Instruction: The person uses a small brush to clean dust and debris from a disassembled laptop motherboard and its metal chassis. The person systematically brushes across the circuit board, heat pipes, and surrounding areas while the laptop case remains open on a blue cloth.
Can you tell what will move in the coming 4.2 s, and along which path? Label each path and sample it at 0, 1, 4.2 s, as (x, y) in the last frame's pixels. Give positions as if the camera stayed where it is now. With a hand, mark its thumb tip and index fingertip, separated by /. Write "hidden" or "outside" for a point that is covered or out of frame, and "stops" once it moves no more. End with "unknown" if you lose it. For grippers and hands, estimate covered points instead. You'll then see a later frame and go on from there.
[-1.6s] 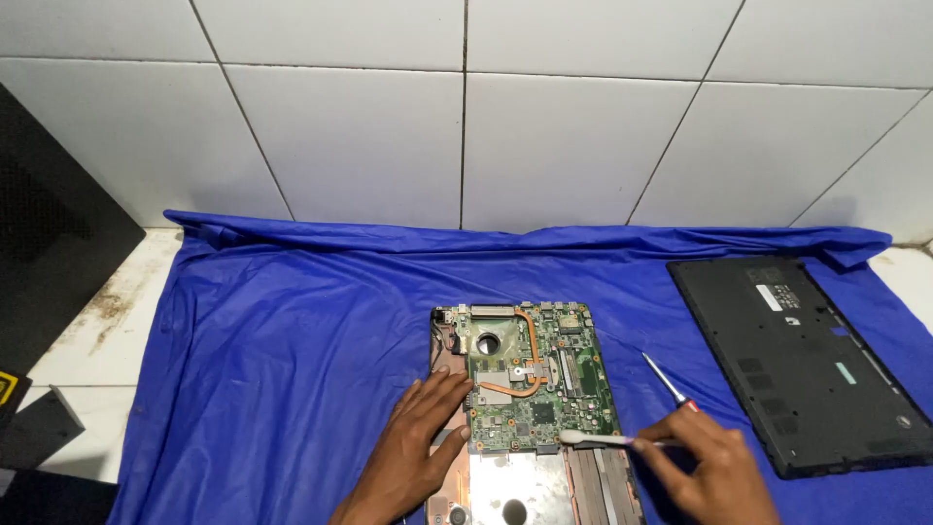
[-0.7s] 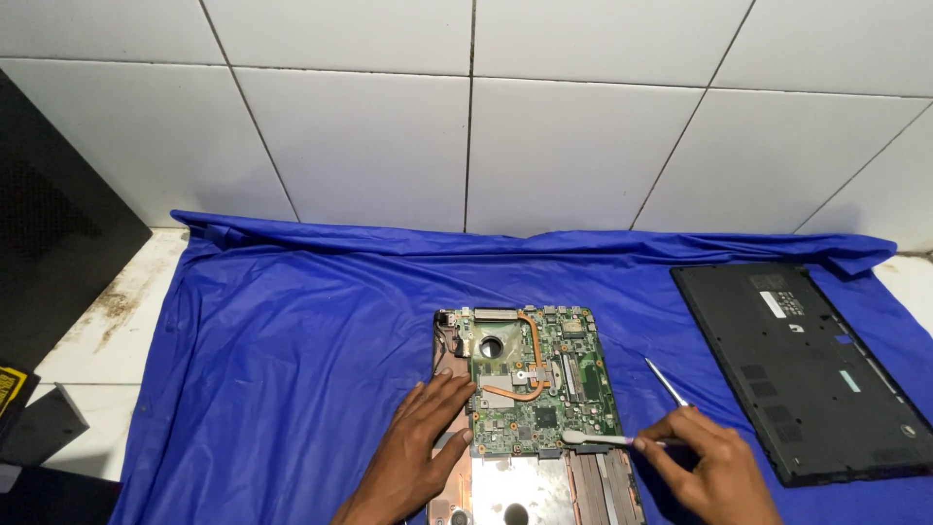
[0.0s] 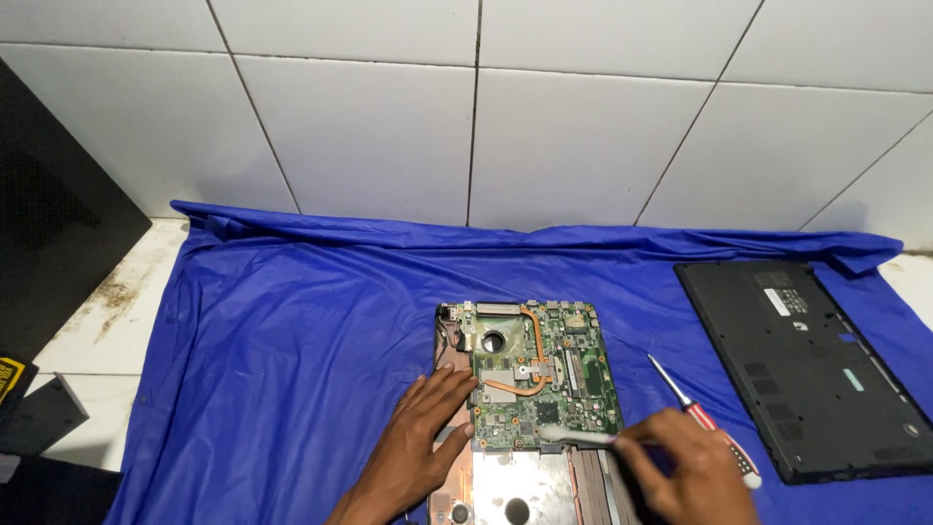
white and purple toothbrush: (599, 439) hidden (446, 445)
left hand: (469, 426)/(475, 378) (470, 428)/(473, 376) (436, 474)/(428, 490)

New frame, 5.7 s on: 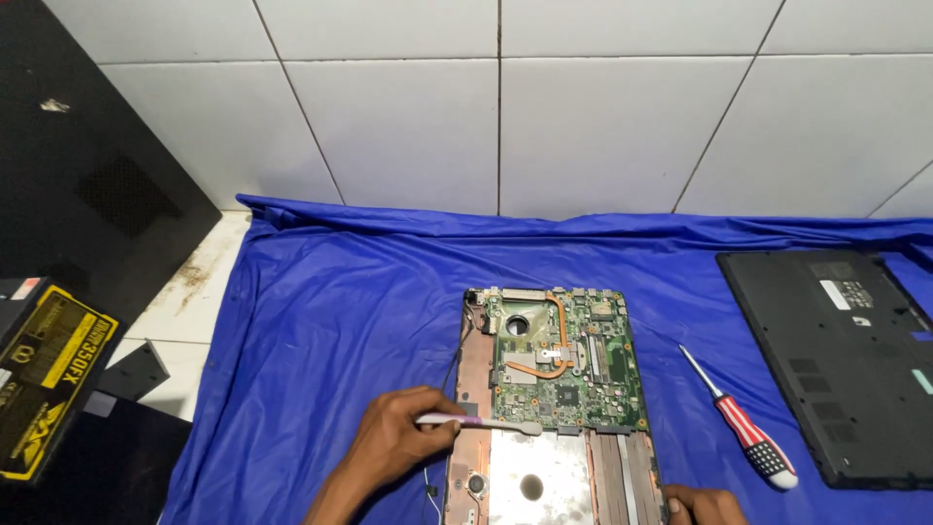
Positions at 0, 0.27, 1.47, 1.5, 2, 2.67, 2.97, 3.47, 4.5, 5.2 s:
white and purple toothbrush: (478, 421) (454, 401) (460, 407) (460, 407) (469, 415) (474, 407) (477, 412) (477, 414) hidden (493, 412)
left hand: (450, 428)/(462, 423) (431, 415)/(437, 414) (446, 435)/(427, 429) (443, 431)/(424, 431) (453, 435)/(448, 451) (474, 445)/(449, 456) (477, 445)/(454, 456) (480, 453)/(450, 444) unknown

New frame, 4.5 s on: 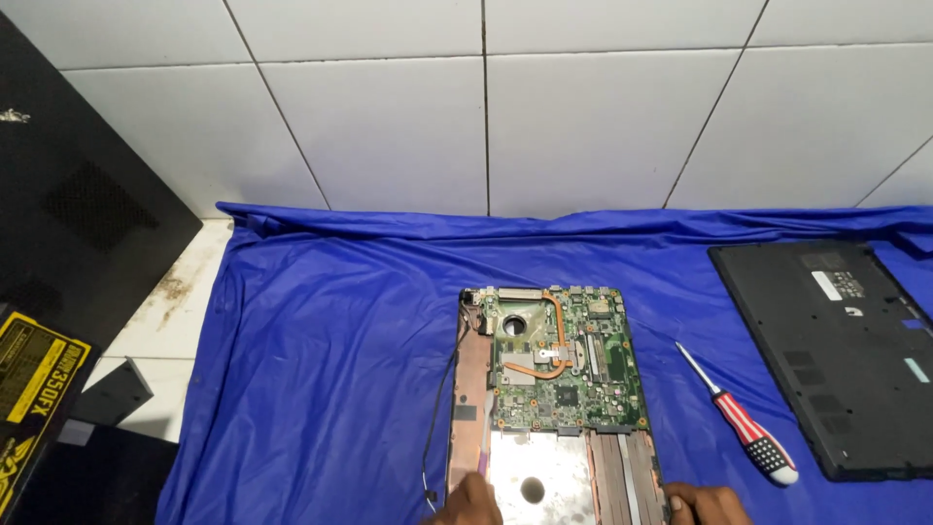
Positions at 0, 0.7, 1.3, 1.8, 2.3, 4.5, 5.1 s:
white and purple toothbrush: hidden (492, 419) hidden hidden (668, 506) hidden hidden
open laptop with exposed motherboard: (551, 419) (551, 419) (551, 419) (549, 419) (552, 427) (569, 430) (569, 430)

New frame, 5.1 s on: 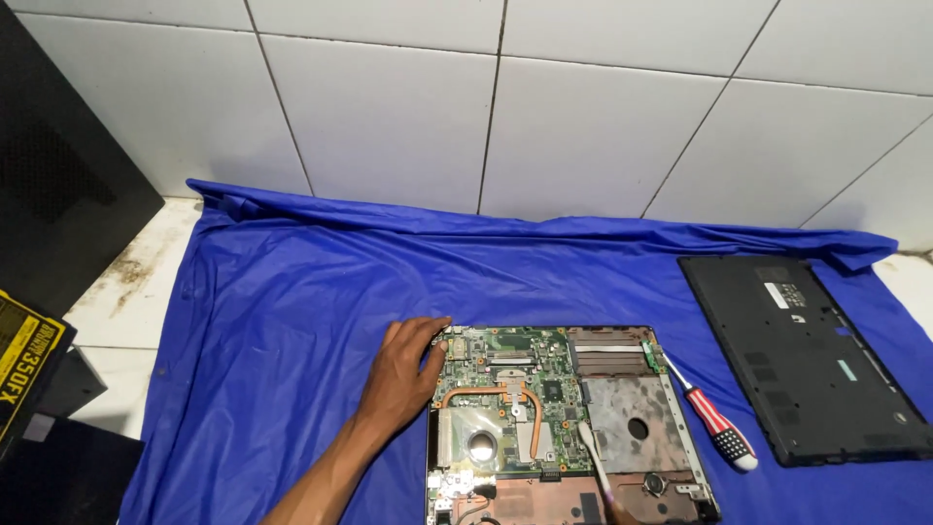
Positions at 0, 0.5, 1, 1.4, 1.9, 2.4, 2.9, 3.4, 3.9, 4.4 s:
white and purple toothbrush: hidden (592, 430) (575, 442) (588, 394) (553, 390) (552, 409) (490, 409) (459, 404) (458, 405) (509, 340)
left hand: (441, 343)/(449, 319) (443, 346)/(450, 320) (446, 347)/(455, 320) (444, 347)/(452, 321) (446, 346)/(452, 320) (442, 345)/(450, 320) (433, 349)/(439, 321) (430, 366)/(437, 325) stops

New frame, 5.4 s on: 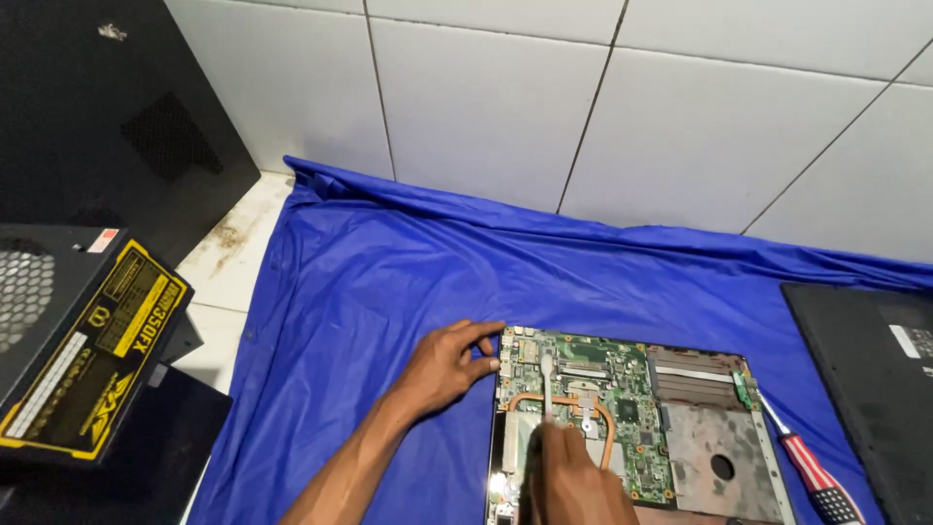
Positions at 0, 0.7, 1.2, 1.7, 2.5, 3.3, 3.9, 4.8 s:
white and purple toothbrush: (548, 408) (565, 394) (642, 448) (604, 483) (559, 465) (566, 431) (551, 394) (552, 357)
right hand: (537, 484)/(544, 414) (614, 425)/(582, 395) (699, 476)/(662, 456) (642, 510)/(624, 476) outside/(590, 463) (625, 467)/(580, 443) (607, 402)/(566, 385) (598, 371)/(564, 353)

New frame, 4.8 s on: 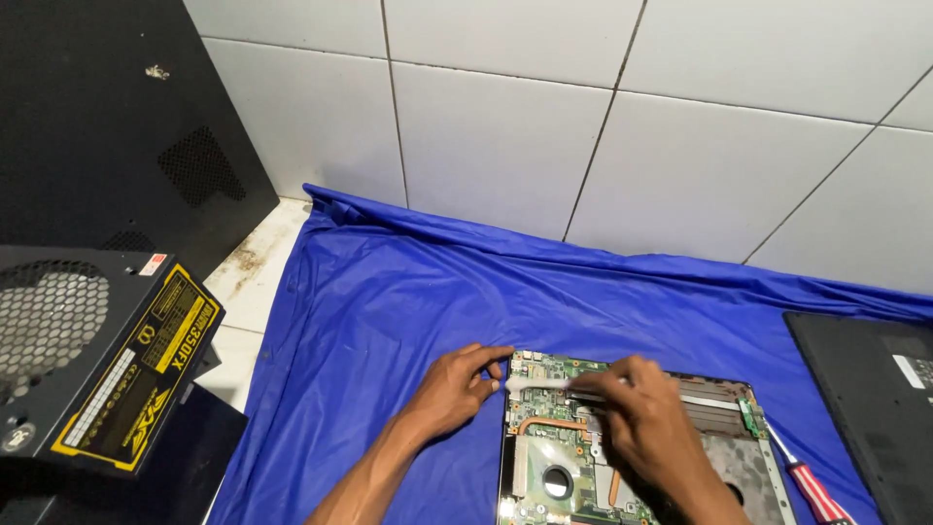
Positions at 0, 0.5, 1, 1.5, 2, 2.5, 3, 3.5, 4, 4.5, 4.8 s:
white and purple toothbrush: (561, 385) (573, 365) (576, 361) (561, 399) (541, 394) (641, 395) (662, 430) (646, 450) (642, 430) (668, 423) (636, 415)
right hand: (607, 400)/(573, 381) (614, 394)/(580, 367) (619, 382)/(588, 362) (565, 463)/(558, 403) (541, 430)/(543, 410) (697, 428)/(662, 397) (656, 488)/(660, 446) (639, 494)/(643, 454) (646, 483)/(642, 437) (716, 450)/(684, 426) (694, 444)/(650, 416)

